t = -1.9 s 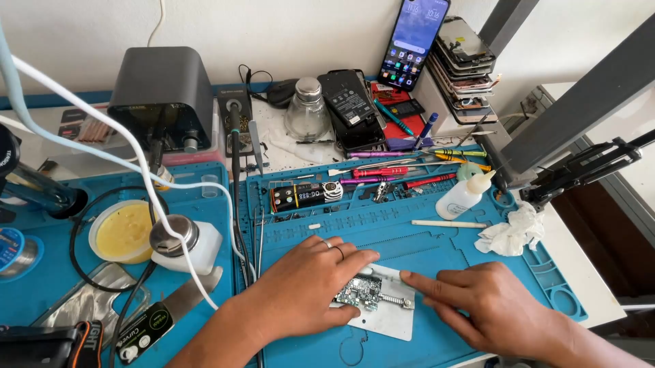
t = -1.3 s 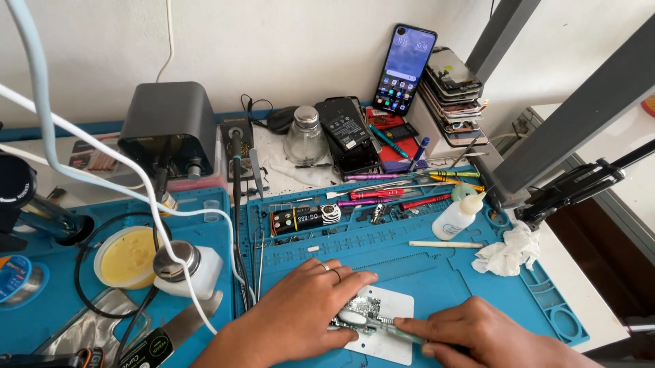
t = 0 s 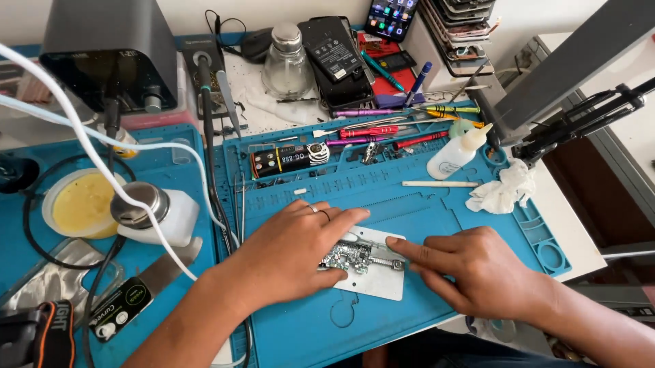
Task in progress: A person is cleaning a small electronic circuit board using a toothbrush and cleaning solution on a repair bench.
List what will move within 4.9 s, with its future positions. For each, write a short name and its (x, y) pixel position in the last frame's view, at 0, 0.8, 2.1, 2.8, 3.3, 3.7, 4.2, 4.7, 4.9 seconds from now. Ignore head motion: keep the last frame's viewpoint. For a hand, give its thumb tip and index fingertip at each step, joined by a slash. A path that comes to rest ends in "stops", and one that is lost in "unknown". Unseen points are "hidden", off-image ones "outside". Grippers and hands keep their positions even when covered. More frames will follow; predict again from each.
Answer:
pale green and white toothbrush: (389, 250) (377, 268) (384, 246) (410, 236) (465, 228) (412, 234) (401, 248) (377, 234) (368, 243)
circuit board clamped in metal holder: (361, 262) (363, 261) (362, 263) (361, 260) (366, 252) (361, 255) (365, 295) stops
left hand: (342, 282)/(367, 210) (339, 279)/(364, 216) (339, 278)/(365, 207) (332, 274)/(355, 199) (339, 270)/(362, 180) (326, 268)/(347, 185) (323, 293)/(370, 210) (326, 299)/(371, 223) (318, 305)/(367, 231)
right hand: (419, 270)/(390, 242) (415, 287)/(380, 264) (414, 269)/(385, 241) (435, 264)/(413, 228) (479, 261)/(472, 221) (441, 242)/(422, 221) (427, 251)/(406, 233) (417, 213)/(377, 216) (403, 219)/(368, 226)

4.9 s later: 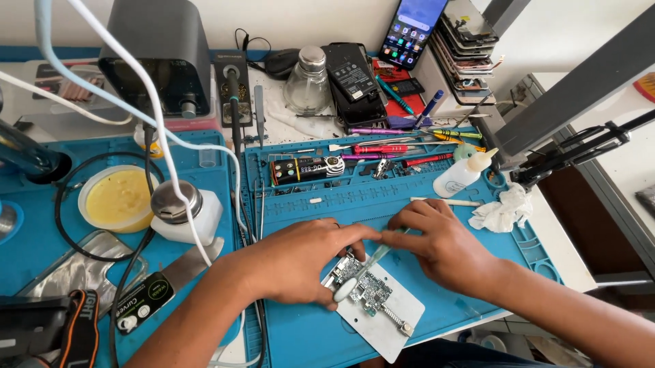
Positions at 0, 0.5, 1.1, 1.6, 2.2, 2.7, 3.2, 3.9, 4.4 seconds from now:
pale green and white toothbrush: (378, 255) (376, 250) (380, 246) (385, 233) (383, 239) (416, 207) (510, 170) (548, 151) (517, 166)
white squeeze bottle with yellowish nozzle: (462, 175) (462, 175) (462, 175) (462, 175) (462, 175) (462, 175) (462, 173) (513, 156) (494, 166)
left hand: (333, 311)/(380, 242) (342, 311)/(381, 242) (374, 259)/(369, 227) (372, 240)/(376, 220) (368, 240)/(370, 220) (367, 234)/(372, 221) (370, 301)/(376, 246) (367, 301)/(375, 250) (368, 305)/(375, 252)
right hand: (411, 234)/(379, 239) (421, 232)/(381, 233) (404, 230)/(378, 235) (427, 223)/(390, 220) (428, 229)/(387, 226) (443, 200)/(423, 191) (459, 187)/(482, 159) (499, 162)/(524, 153) (479, 173)/(501, 158)

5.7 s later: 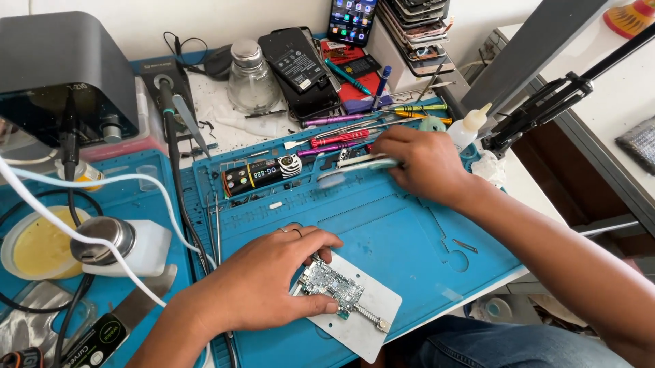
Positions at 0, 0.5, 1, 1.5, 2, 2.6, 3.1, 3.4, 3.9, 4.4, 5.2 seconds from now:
pale green and white toothbrush: (375, 164) (377, 240) (353, 238) (354, 224) (350, 236) (356, 225) (364, 226) (361, 224) (351, 251) (362, 254) (367, 227)
circuit board clamped in metal holder: (346, 302) (344, 303) (346, 302) (345, 303) (345, 305) (343, 305) (349, 304) (347, 302) (346, 304) (348, 302) (341, 277)
left hand: (336, 309)/(343, 251) (323, 317)/(328, 197) (334, 262)/(321, 189) (333, 252)/(326, 193) (331, 252)/(330, 200) (330, 252)/(337, 208) (319, 321)/(345, 240) (316, 311)/(330, 257) (311, 325)/(348, 227) (317, 311)/(345, 238) (328, 303)/(335, 228)
right hand: (394, 160)/(373, 154) (383, 232)/(365, 220) (374, 213)/(357, 218) (386, 198)/(360, 204) (372, 210)/(356, 215) (388, 202)/(368, 204) (407, 210)/(369, 209) (398, 207)/(365, 205) (377, 236)/(356, 232) (389, 230)/(367, 230) (408, 203)/(372, 207)

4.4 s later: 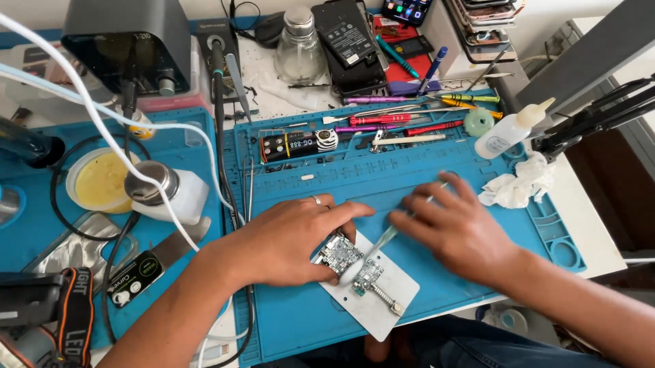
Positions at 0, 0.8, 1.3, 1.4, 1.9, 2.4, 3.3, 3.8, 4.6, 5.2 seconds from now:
pale green and white toothbrush: (385, 238) (394, 212) (408, 199) (391, 226) (398, 216) (403, 198) (365, 212) (378, 190) (378, 194) (375, 195)
circuit board clamped in metal holder: (365, 280) (362, 255) stops
left hand: (334, 283)/(371, 219) (346, 278)/(363, 208) (346, 281)/(364, 229) (343, 278)/(363, 228) (345, 280)/(357, 226) (339, 281)/(359, 222) (327, 281)/(356, 187) (328, 282)/(357, 188) (326, 285)/(355, 179) (327, 284)/(356, 179)
right hand: (416, 219)/(394, 215) (440, 195)/(402, 193) (448, 184)/(413, 179) (428, 201)/(394, 203) (444, 199)/(400, 194) (444, 182)/(406, 179) (404, 191)/(369, 192) (420, 180)/(383, 172) (427, 186)/(384, 174) (413, 182)/(379, 174)

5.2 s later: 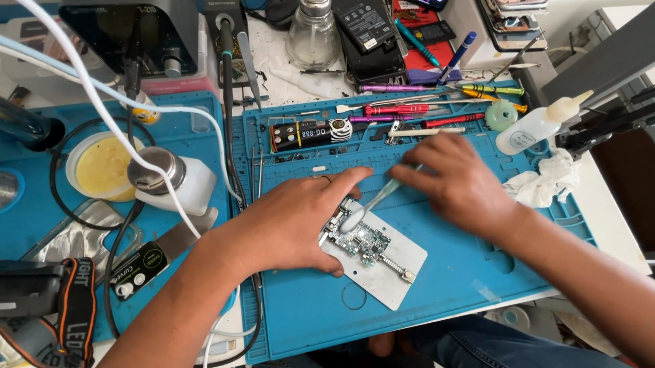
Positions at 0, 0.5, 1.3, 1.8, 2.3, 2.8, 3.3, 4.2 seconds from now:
pale green and white toothbrush: (388, 189) (376, 202) (399, 182) (403, 184) (394, 210) (414, 203) (404, 213) (417, 196)
left hand: (337, 281)/(370, 172) (336, 280)/(372, 166) (338, 281)/(372, 167) (338, 283)/(372, 171) (338, 283)/(358, 220) (348, 270)/(357, 224) (346, 263)/(355, 226) (346, 262)/(355, 225)
right hand: (428, 176)/(394, 167) (410, 178)/(381, 180) (442, 175)/(401, 163) (450, 174)/(408, 165) (441, 197)/(397, 189) (468, 183)/(417, 180) (433, 190)/(401, 189) (433, 183)/(421, 176)

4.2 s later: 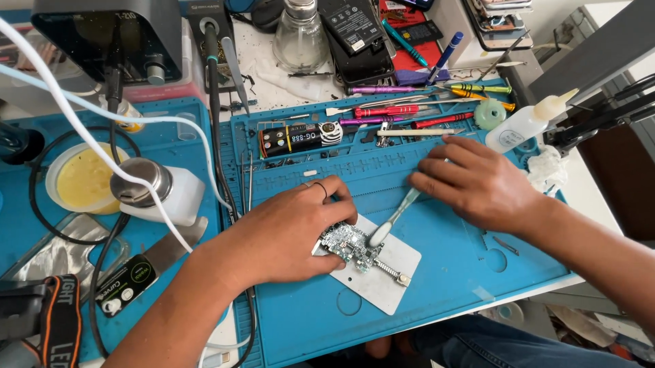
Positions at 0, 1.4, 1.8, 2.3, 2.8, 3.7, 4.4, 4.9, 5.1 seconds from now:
pale green and white toothbrush: (409, 197) (396, 184) (380, 205) (383, 188) (384, 180) (384, 195) (399, 204) (395, 228) (399, 220)
left hand: (340, 267)/(349, 229) (326, 254)/(350, 227) (325, 256)/(347, 224) (328, 258)/(347, 214) (338, 273)/(354, 206) (338, 279)/(358, 196) (340, 279)/(352, 226) (343, 273)/(357, 228) (343, 272)/(356, 229)
right hand: (425, 184)/(413, 177) (412, 169)/(399, 164) (395, 189)/(386, 183) (399, 173)/(389, 167) (402, 169)/(392, 160) (401, 182)/(392, 176) (418, 188)/(404, 184) (410, 215)/(396, 208) (413, 207)/(404, 198)

